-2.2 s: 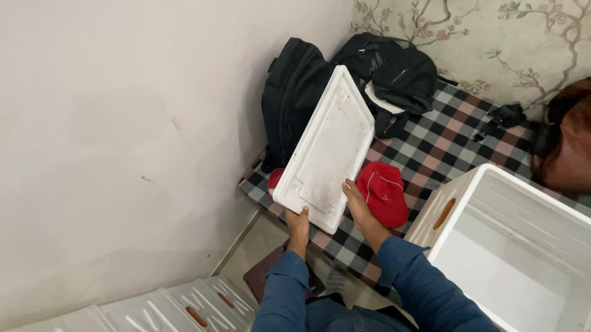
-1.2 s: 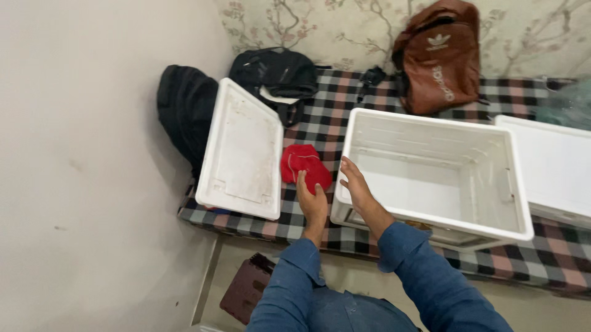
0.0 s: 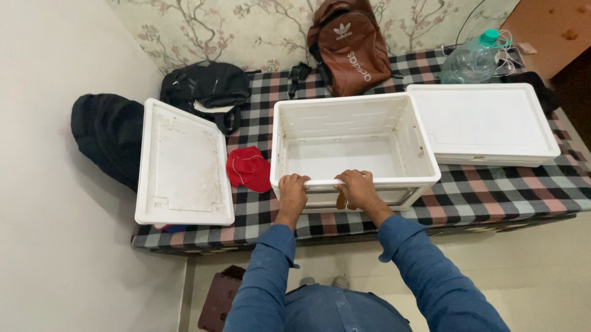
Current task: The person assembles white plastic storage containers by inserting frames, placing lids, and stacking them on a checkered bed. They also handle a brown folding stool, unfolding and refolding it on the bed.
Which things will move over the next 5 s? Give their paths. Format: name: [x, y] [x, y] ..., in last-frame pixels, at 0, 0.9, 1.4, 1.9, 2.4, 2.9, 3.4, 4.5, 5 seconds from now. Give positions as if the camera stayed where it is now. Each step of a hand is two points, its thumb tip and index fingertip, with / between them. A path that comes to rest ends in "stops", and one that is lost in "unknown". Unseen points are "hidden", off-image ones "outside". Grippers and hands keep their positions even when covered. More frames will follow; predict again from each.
white rectangular rim frame: [351, 140] [352, 142] [354, 148] [352, 147] [360, 141] [364, 139] [365, 139] [367, 132] [362, 138]
left hand: [307, 186]/[310, 178] [334, 187]/[333, 175] [346, 182]/[346, 172] [335, 184]/[336, 176] [307, 186]/[302, 175] [282, 168]/[281, 170] [284, 167]/[281, 158] [290, 157]/[286, 148] [290, 163]/[286, 151]
right hand: [335, 187]/[337, 181] [389, 187]/[394, 178] [393, 181]/[400, 172] [376, 189]/[385, 179] [315, 186]/[323, 178] [305, 180]/[317, 177] [306, 178]/[315, 177] [316, 176]/[322, 168] [388, 186]/[397, 177]

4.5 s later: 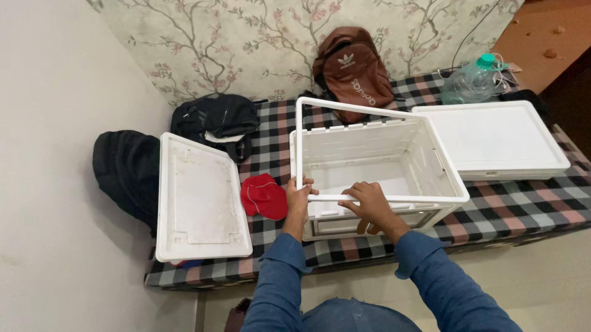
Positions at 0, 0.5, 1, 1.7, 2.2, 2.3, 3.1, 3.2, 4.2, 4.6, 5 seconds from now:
white rectangular rim frame: [374, 153] [371, 158] [377, 160] [384, 158] [402, 152] [403, 147] [352, 155] [346, 160] [211, 186] [205, 179] [205, 180]
left hand: [309, 185]/[304, 176] [310, 191]/[304, 179] [359, 199]/[353, 192] [439, 198]/[436, 195] [441, 182]/[439, 181] [446, 180]/[443, 178] [388, 191]/[386, 188] [378, 192]/[379, 191] [256, 234]/[248, 243] [241, 223]/[241, 222] [237, 211]/[232, 208]
right hand: [340, 204]/[344, 196] [410, 209]/[418, 199] [429, 209]/[448, 198] [472, 199]/[470, 203] [483, 176]/[484, 173] [488, 172]/[487, 170] [431, 171]/[429, 163] [418, 170]/[418, 161] [213, 208]/[216, 189] [200, 196]/[202, 177] [209, 196]/[216, 188]

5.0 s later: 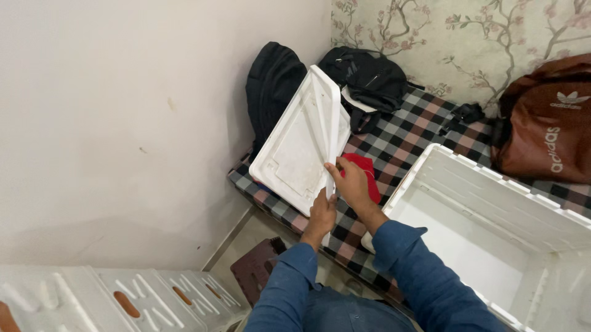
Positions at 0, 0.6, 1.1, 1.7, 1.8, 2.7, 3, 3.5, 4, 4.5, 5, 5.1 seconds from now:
white rectangular rim frame: [330, 148] [326, 127] [314, 126] [311, 136] [312, 142] [325, 142] [326, 135] [313, 136] [306, 151] stops
white collapsible storage crate: [489, 244] [489, 244] [489, 244] [489, 244] [489, 244] [489, 244] [489, 244] [489, 244] [489, 244] [489, 244] [489, 244] [470, 254]
red baseball cap: [363, 173] [363, 173] [363, 173] [357, 175] [358, 177] [379, 147] [389, 134] [386, 151] stops
left hand: [333, 193]/[329, 185] [316, 131]/[314, 130] [299, 114]/[297, 108] [328, 157]/[330, 144] [331, 163]/[332, 151] [329, 142]/[321, 127] [314, 133]/[302, 116] [311, 128]/[300, 110] [336, 148]/[331, 139] [395, 183]/[392, 167] [417, 277]/[428, 256] [409, 281]/[427, 260]
right hand: [326, 166]/[334, 162] [319, 136]/[316, 136] [326, 141]/[331, 139] [355, 175]/[358, 171] [357, 177]/[361, 176] [373, 129]/[380, 135] [371, 127]/[389, 128] [330, 158]/[340, 160] [360, 140]/[368, 141] [422, 171]/[430, 170] [450, 275]/[458, 268] [451, 290]/[455, 286]

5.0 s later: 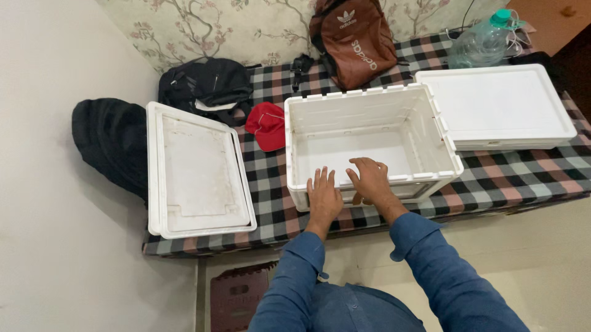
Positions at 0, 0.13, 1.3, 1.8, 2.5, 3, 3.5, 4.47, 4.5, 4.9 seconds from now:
white collapsible storage crate: [366, 148] [367, 146] [359, 151] [365, 150] [361, 147] [361, 146] [367, 156] [361, 174] [362, 175] [357, 133]
left hand: [335, 190]/[331, 170] [334, 198]/[332, 174] [318, 192]/[309, 175] [323, 188]/[313, 164] [329, 160]/[318, 140] [326, 155]/[317, 132] [328, 156]/[318, 134] [325, 171]/[313, 159] [325, 173]/[313, 159] [327, 123]/[326, 115]
right hand: [350, 171]/[352, 162] [359, 179]/[360, 175] [357, 175]/[360, 177] [361, 167]/[365, 169] [354, 141]/[358, 144] [351, 135]/[353, 134] [352, 142]/[353, 134] [346, 159]/[347, 147] [346, 159]/[347, 147] [349, 118]/[347, 108]

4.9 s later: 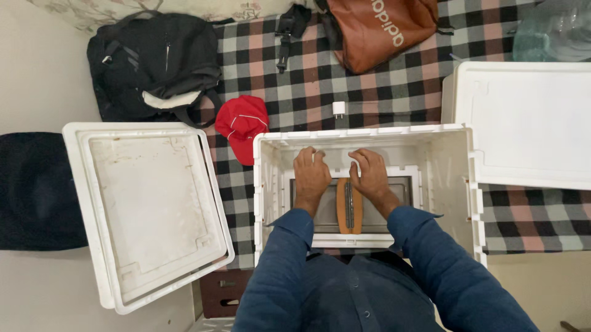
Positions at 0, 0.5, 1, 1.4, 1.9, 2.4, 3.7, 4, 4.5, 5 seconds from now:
white collapsible storage crate: [363, 196] [374, 206] [379, 214] [376, 213] [378, 211] [367, 202] [365, 217] [366, 227] [361, 245] [370, 226]
left hand: [322, 164]/[322, 154] [330, 164]/[333, 137] [299, 176]/[285, 143] [295, 185]/[285, 160] [333, 221]/[332, 201] [341, 253]/[339, 230] [379, 240]/[370, 223] [321, 257]/[308, 240] [279, 282]/[260, 265] [365, 281]/[348, 253]
right hand: [353, 165]/[351, 154] [373, 156]/[379, 145] [377, 157]/[379, 147] [377, 167]/[380, 158] [386, 223]/[382, 208] [379, 241]/[379, 229] [413, 248]/[412, 231] [369, 247]/[364, 229] [322, 254]/[321, 234] [389, 260]/[394, 243]

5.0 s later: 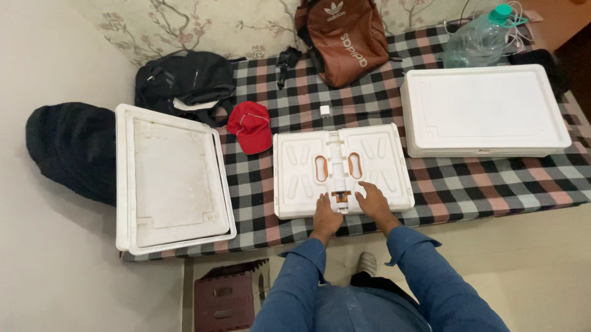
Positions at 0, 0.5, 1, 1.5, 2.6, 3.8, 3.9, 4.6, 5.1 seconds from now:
white collapsible storage crate: [341, 171] [344, 172] [340, 163] [339, 169] [336, 169] [471, 137] [482, 133] [528, 100] [516, 103]
left hand: [338, 213]/[324, 192] [346, 206]/[327, 193] [349, 202]/[332, 194] [359, 200]/[343, 195] [341, 197]/[345, 197] [476, 172]/[469, 172] [488, 169]/[479, 168] [531, 136]/[522, 140] [546, 131]/[529, 137]
right hand: [357, 193]/[360, 183] [372, 192]/[374, 182] [393, 185]/[399, 175] [395, 176]/[403, 179] [385, 186]/[390, 186] [563, 166]/[554, 169] [576, 163]/[564, 166] outside outside/[587, 125]

